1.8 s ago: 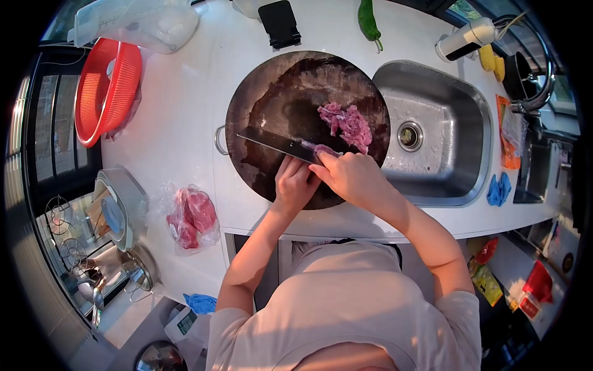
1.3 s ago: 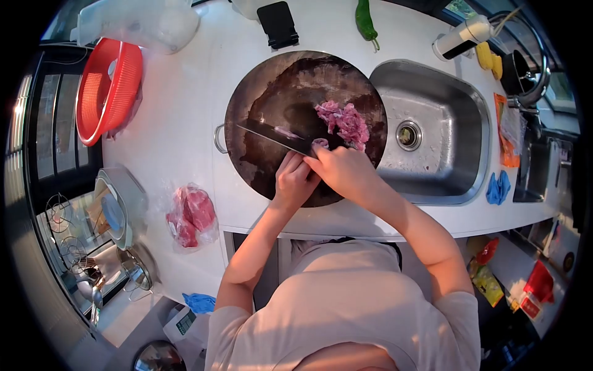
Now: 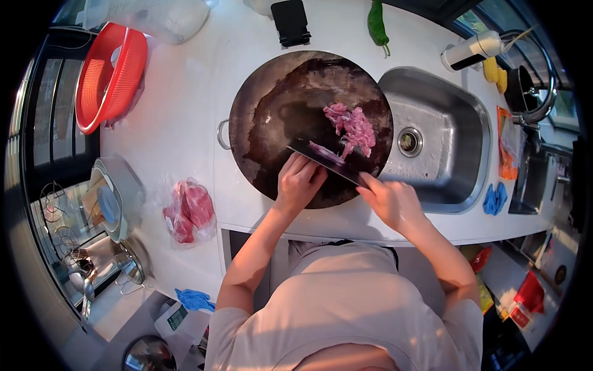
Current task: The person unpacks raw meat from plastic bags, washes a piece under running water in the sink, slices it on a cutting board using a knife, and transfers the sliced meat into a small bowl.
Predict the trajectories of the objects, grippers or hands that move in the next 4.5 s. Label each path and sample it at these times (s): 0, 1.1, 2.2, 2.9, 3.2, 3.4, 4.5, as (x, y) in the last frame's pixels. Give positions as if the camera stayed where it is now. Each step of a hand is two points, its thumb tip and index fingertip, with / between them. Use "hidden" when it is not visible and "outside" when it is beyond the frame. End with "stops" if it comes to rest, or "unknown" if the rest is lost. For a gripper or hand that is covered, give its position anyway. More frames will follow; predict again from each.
cleaver with black handle: (326, 160) (337, 171) (342, 167) (330, 168) (288, 148) (337, 172) (326, 161)
right hand: (358, 191)/(367, 183) (371, 200)/(381, 194) (371, 195)/(381, 200) (363, 199)/(374, 193) (326, 176)/(339, 176) (367, 199)/(374, 194) (354, 190)/(362, 188)

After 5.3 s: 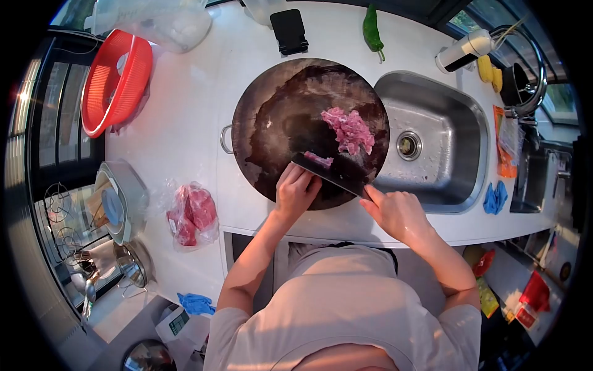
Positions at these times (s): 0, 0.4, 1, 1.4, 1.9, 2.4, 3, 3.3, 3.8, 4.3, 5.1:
cleaver with black handle: (331, 174) (317, 167) (322, 149) (345, 166) (285, 155) (293, 156) (363, 140) (329, 180) (318, 172) (290, 148) (304, 168)
right hand: (362, 203)/(371, 192) (349, 193)/(357, 182) (354, 170)/(370, 187) (378, 193)/(383, 191) (320, 182)/(329, 177) (326, 183)/(334, 181) (391, 173)/(395, 192) (361, 208)/(371, 204) (353, 201)/(363, 193) (329, 172)/(339, 175) (335, 194)/(346, 190)

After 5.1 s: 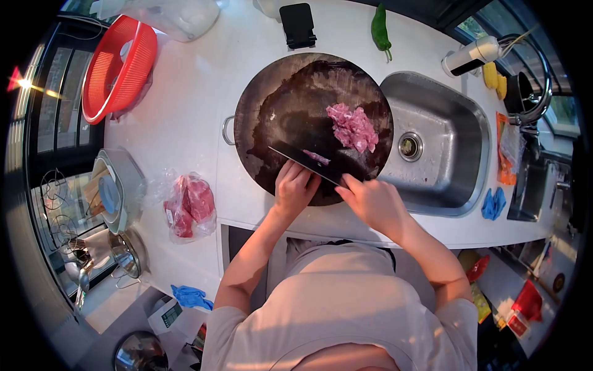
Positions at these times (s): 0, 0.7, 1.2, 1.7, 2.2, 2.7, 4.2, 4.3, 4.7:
cleaver with black handle: (307, 162) (279, 146) (338, 159) (278, 153) (277, 149) (353, 136) (347, 167) (358, 158) (323, 180)
right hand: (338, 191)/(349, 187) (312, 170)/(325, 172) (371, 189)/(376, 193) (319, 179)/(327, 176) (315, 175)/(321, 170) (380, 168)/(383, 181) (377, 187)/(389, 203) (387, 181)/(394, 202) (354, 206)/(364, 200)

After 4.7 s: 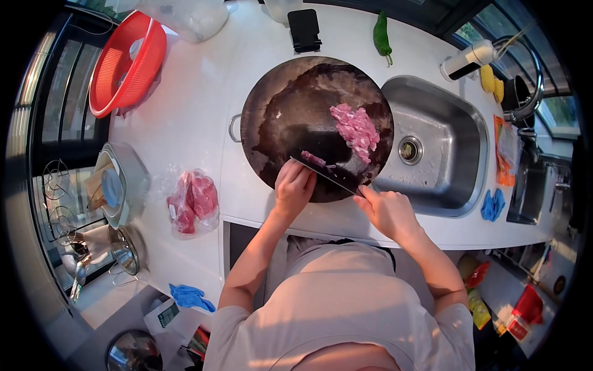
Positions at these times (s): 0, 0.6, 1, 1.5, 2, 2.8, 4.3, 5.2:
cleaver with black handle: (326, 175) (326, 171) (283, 143) (323, 174) (318, 169) (277, 142) (330, 172) (319, 175)
right hand: (356, 200)/(366, 196) (354, 194)/(362, 189) (318, 168)/(332, 175) (357, 201)/(363, 194) (348, 196)/(360, 193) (311, 164)/(323, 168) (361, 197)/(370, 194) (352, 200)/(363, 201)

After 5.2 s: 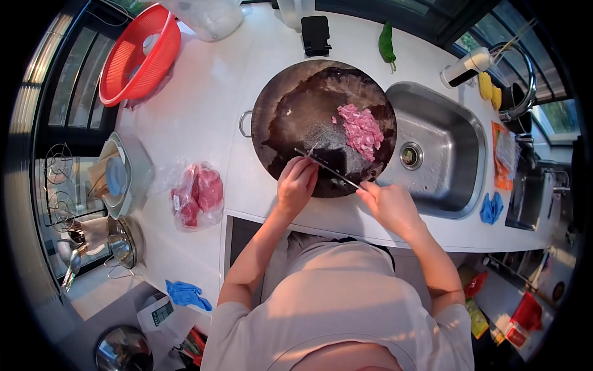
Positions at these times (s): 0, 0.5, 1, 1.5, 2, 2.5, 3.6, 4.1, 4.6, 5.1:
cleaver with black handle: (327, 168) (283, 141) (362, 139) (309, 162) (354, 154) (391, 127) (322, 93) (306, 87) (268, 76) (310, 93)
pile of sliced raw meat: (361, 130) (361, 130) (361, 130) (361, 130) (362, 127) (333, 149) stops
small dark bowl with handle: hidden hidden hidden hidden hidden hidden (125, 63) (158, 52) (160, 49) (146, 45)
left hand: (314, 170)/(315, 164) (313, 170)/(313, 163) (312, 167)/(314, 161) (309, 171)/(310, 163) (305, 168)/(310, 165) (318, 147)/(321, 141) (161, 96)/(162, 89) (157, 50)/(147, 50) (166, 46)/(149, 41) (118, 56)/(139, 40)
right hand: (359, 192)/(368, 195) (308, 167)/(323, 170) (385, 169)/(392, 188) (336, 186)/(347, 189) (383, 171)/(394, 196) (407, 159)/(408, 174) (346, 125)/(355, 105) (322, 114)/(326, 93) (269, 75)/(268, 60) (337, 127)/(338, 109)

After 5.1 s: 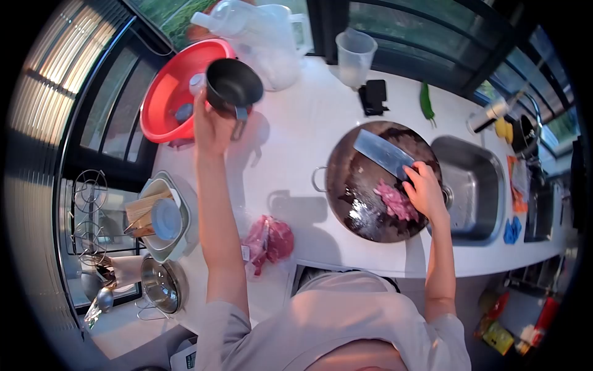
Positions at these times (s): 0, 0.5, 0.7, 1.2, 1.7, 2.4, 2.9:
cleaver with black handle: (384, 154) (400, 171) (441, 188) (430, 227) (407, 222) (400, 185) (400, 178)
pile of sliced raw meat: (396, 201) (396, 201) (396, 201) (396, 201) (390, 194) (347, 176) (337, 173)
small dark bowl with handle: (233, 85) (335, 176) (340, 174) (348, 180) (348, 180) (349, 181) (339, 174)
left hand: (198, 89)/(221, 78) (320, 171)/(339, 173) (330, 174)/(336, 179) (338, 196)/(318, 187) (412, 204)/(386, 179) (341, 166)/(334, 161) (334, 190)/(327, 183)
right hand: (407, 184)/(407, 168) (425, 200)/(425, 180) (449, 220)/(448, 215) (437, 258)/(431, 259) (409, 248)/(404, 252) (412, 225)/(411, 215) (414, 216)/(415, 200)

